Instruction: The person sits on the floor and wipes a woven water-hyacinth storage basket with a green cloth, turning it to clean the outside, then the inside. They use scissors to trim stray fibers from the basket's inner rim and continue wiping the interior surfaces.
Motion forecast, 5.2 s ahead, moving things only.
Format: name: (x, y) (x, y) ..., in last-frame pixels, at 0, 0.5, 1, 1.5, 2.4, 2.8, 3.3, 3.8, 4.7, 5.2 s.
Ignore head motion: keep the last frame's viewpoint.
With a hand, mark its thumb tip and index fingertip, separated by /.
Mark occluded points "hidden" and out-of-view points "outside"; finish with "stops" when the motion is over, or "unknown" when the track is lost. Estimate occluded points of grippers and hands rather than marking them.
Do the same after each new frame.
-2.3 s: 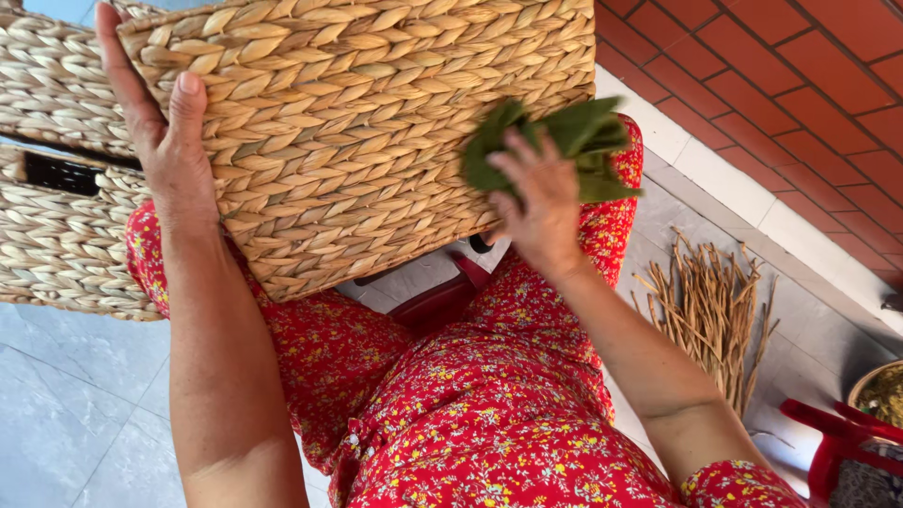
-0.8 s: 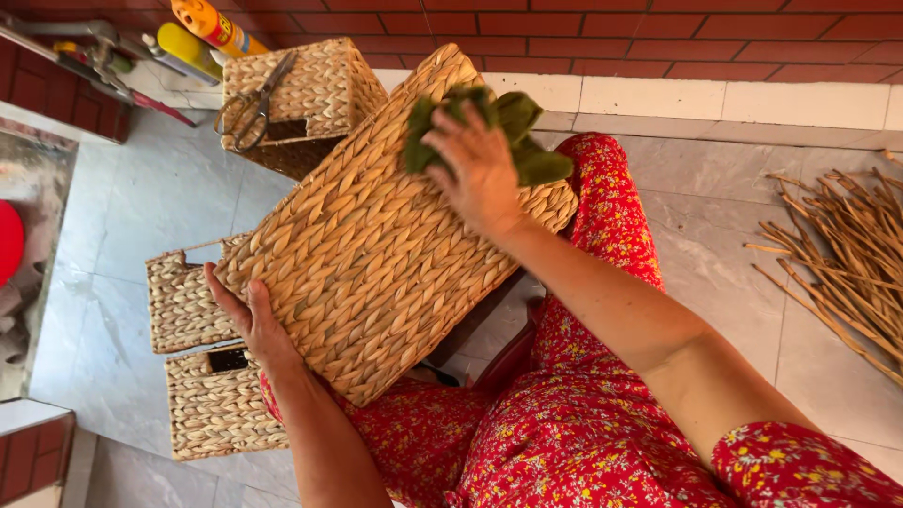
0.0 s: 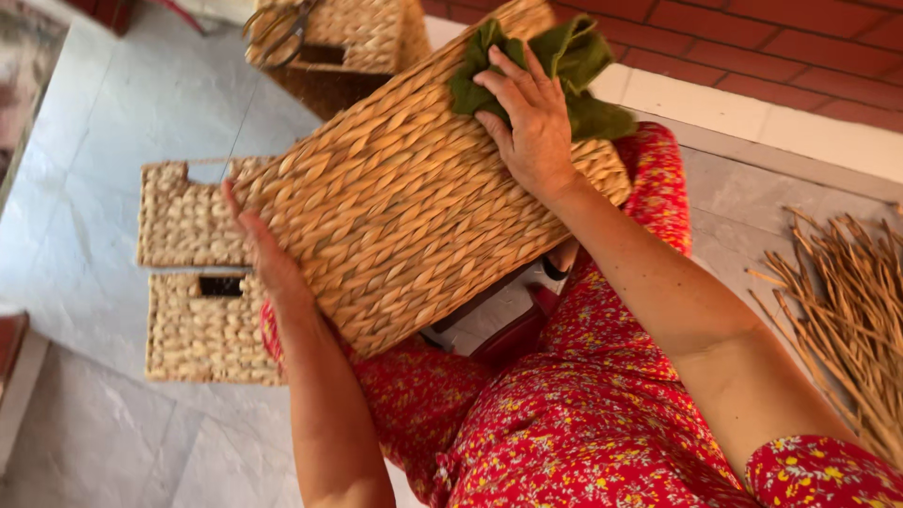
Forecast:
large woven water-hyacinth basket: (416, 190) (454, 174) (466, 166) (473, 167) (428, 183) (421, 197) (417, 188) (419, 189) (404, 184) (417, 182)
green cloth: (543, 73) (345, 175) (569, 47) (382, 264) (405, 288) (532, 194) (488, 194) (554, 49) (586, 81) (589, 76)
left hand: (233, 217)/(218, 179) (233, 222)/(246, 167) (298, 183)/(301, 166) (301, 181)/(318, 192) (276, 200)/(235, 185) (273, 204)/(230, 186) (275, 205)/(226, 185) (275, 194)/(216, 181) (597, 191)/(565, 112) (576, 145)/(530, 69)
right hand: (479, 115)/(481, 80) (310, 262)/(279, 223) (552, 102)/(549, 60) (391, 338)/(353, 310) (395, 365)/(366, 345) (514, 267)/(497, 226) (441, 259)/(433, 220) (549, 69)/(565, 25) (625, 63)/(588, 49) (626, 52)/(589, 39)

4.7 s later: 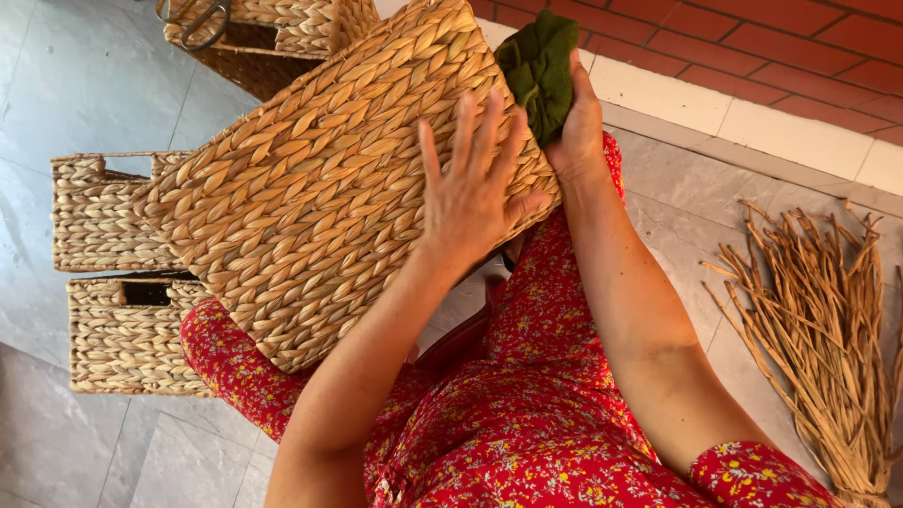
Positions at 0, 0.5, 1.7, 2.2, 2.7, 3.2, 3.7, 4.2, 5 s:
large woven water-hyacinth basket: (346, 183) (360, 181) (374, 179) (366, 178) (365, 182) (368, 177) (378, 171) (388, 172) (351, 185)
green cloth: (539, 73) (542, 68) (484, 17) (405, 207) (486, 143) (488, 137) (490, 138) (481, 154) (529, 126)
left hand: (545, 196)/(512, 111) (524, 146)/(476, 62) (285, 129)/(255, 120) (270, 120)/(248, 107) outside outside/(738, 461) outside/(708, 437) (277, 203)/(196, 187) (235, 239)/(184, 215)
right hand: (579, 56)/(542, 38) (580, 45)/(542, 28) (463, 68)/(465, 16) (403, 261)/(367, 243) (480, 206)/(468, 172) (479, 201)/(468, 168) (481, 200)/(472, 167) (455, 219)/(439, 185) (523, 165)/(518, 131)

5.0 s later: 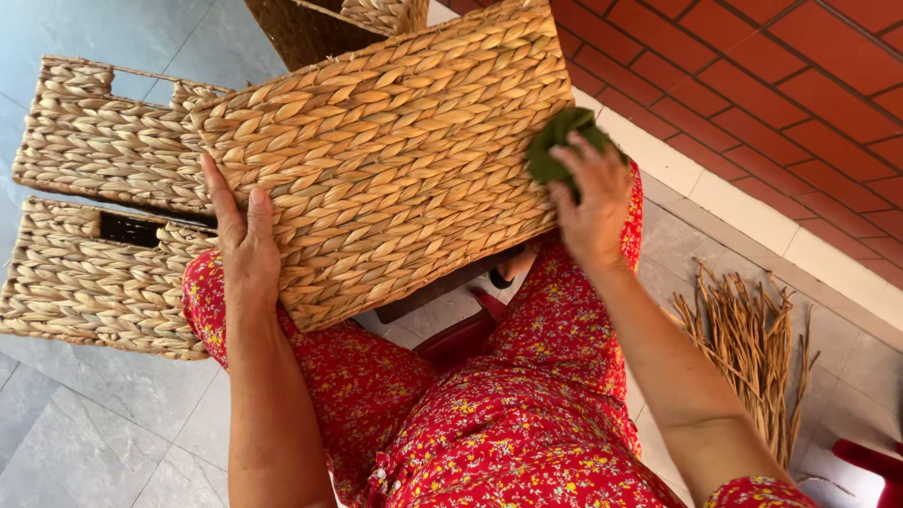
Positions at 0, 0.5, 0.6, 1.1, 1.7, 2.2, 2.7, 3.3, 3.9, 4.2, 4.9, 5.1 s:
large woven water-hyacinth basket: (388, 162) (402, 161) (405, 160) (403, 162) (406, 165) (401, 153) (394, 167) (408, 158) (431, 143) (430, 152) (419, 176) (415, 178)
green cloth: (567, 145) (385, 178) (433, 137) (393, 119) (558, 49) (365, 258) (603, 151) (592, 140) (628, 159) (628, 157) (602, 193) (597, 197)
left hand: (259, 188)/(204, 151) (256, 194)/(205, 154) (261, 193)/(209, 152) (257, 192)/(208, 152) (262, 191)/(215, 150) (247, 191)/(203, 153) (245, 184)/(204, 153) (256, 186)/(222, 156) (182, 247)/(221, 225) (209, 202)/(219, 180) (250, 236)/(229, 208) (271, 244)/(236, 218)
right hand: (551, 181)/(559, 147) (373, 252)/(342, 215) (424, 206)/(405, 166) (339, 186)/(327, 148) (538, 83)/(555, 44) (347, 341)/(318, 307) (573, 185)/(586, 149) (585, 150)/(599, 127) (662, 135)/(649, 124) (666, 130)/(651, 123) (605, 164)/(598, 158) (602, 164)/(595, 158)

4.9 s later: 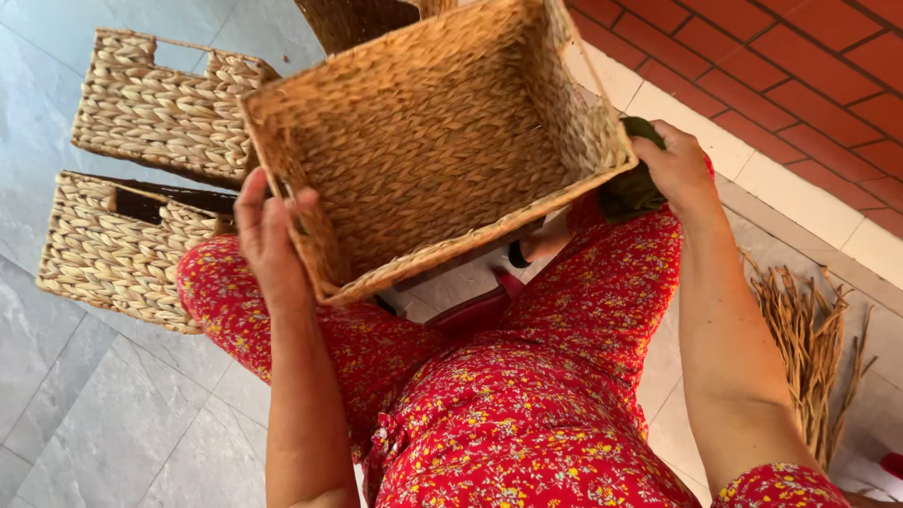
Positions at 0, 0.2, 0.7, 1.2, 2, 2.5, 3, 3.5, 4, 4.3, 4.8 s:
large woven water-hyacinth basket: (437, 148) (434, 150) (448, 167) (448, 161) (457, 159) (452, 159) (459, 163) (461, 162) (460, 166) (468, 160) (472, 154)
green cloth: (632, 172) (626, 176) (652, 123) (419, 252) (394, 235) (516, 194) (435, 243) (453, 242) (549, 191) (468, 205) (517, 187)
left hand: (272, 202)/(254, 174) (294, 211)/(262, 185) (312, 249)/(289, 209) (301, 247)/(289, 235) (310, 237)/(296, 220) (307, 234)/(295, 216) (310, 232)/(297, 214) (311, 228)/(301, 210) stops
right hand: (636, 141)/(630, 135) (634, 141)/(628, 135) (693, 108)/(691, 73) (392, 288)/(388, 258) (362, 263)/(364, 242) (481, 207)/(499, 198) (434, 272)/(434, 243) (412, 275)/(412, 258) (532, 215)/(543, 190) (433, 223)/(449, 210) (514, 201)/(522, 178)

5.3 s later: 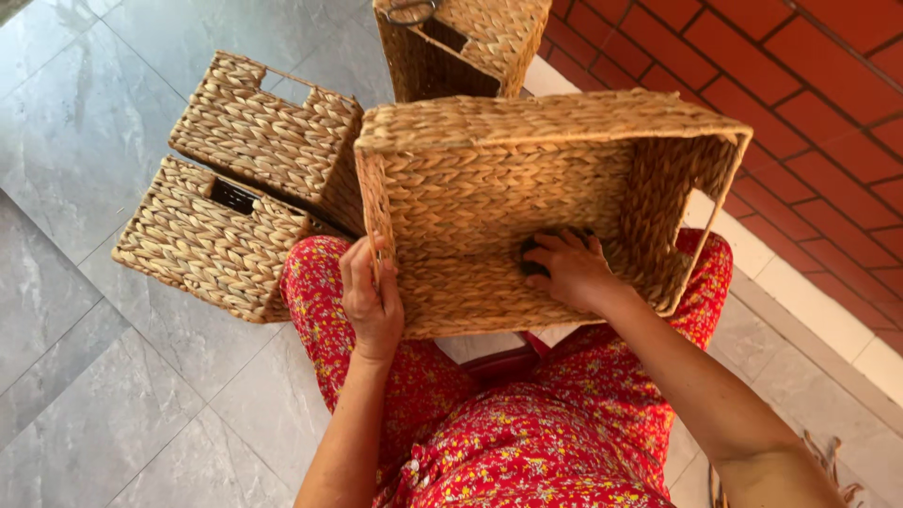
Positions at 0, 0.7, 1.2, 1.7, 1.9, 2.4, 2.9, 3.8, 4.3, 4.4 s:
large woven water-hyacinth basket: (543, 212) (542, 207) (534, 208) (525, 209) (552, 199) (548, 205) (553, 210) (540, 209) stops
metal scissors: (413, 10) outside (462, 2) (537, 86) (589, 145) (570, 301) (580, 300) (543, 315) stops
left hand: (383, 260)/(377, 238) (416, 281)/(412, 260) (425, 287)/(419, 265) (408, 269)/(405, 251) (398, 262)/(391, 237) (387, 251)/(376, 226) (387, 255)/(377, 228) (457, 297)/(458, 293) (463, 286)/(460, 287) (463, 286)/(461, 287)
right hand: (524, 279)/(521, 251) (436, 29)/(430, 5) (435, 58)/(425, 5) unknown

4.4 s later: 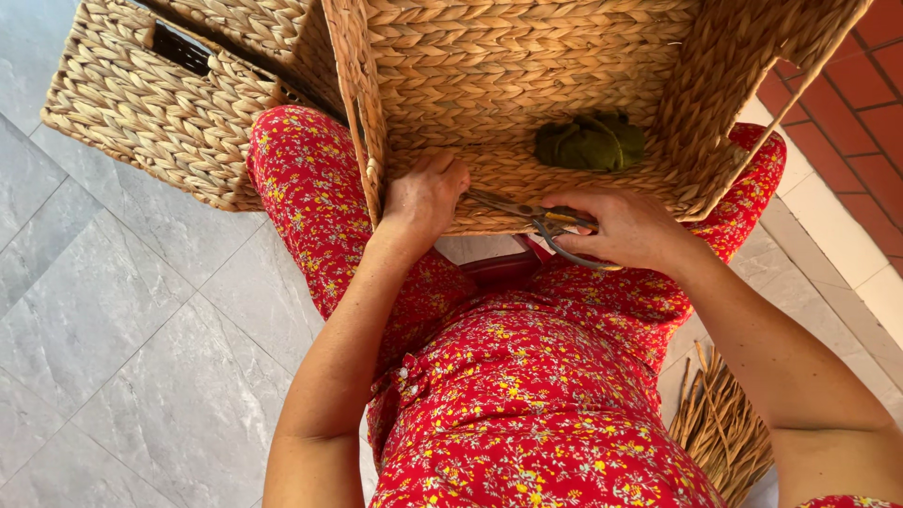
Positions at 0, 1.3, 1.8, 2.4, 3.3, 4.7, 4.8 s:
metal scissors: (545, 219) (535, 217) (526, 214) (509, 205) (496, 199) (554, 218) (544, 219)
left hand: (462, 183)/(459, 184) (421, 203)/(437, 180) (412, 185)/(412, 184) (411, 180)/(415, 174) (411, 180)/(416, 164) (434, 234)/(443, 215) (433, 235)/(443, 215)
right hand: (558, 246)/(544, 201) (549, 242)/(534, 201) (537, 246)/(526, 200) (513, 238)/(506, 187) (501, 226)/(495, 182) (568, 248)/(554, 196) (565, 246)/(547, 199)

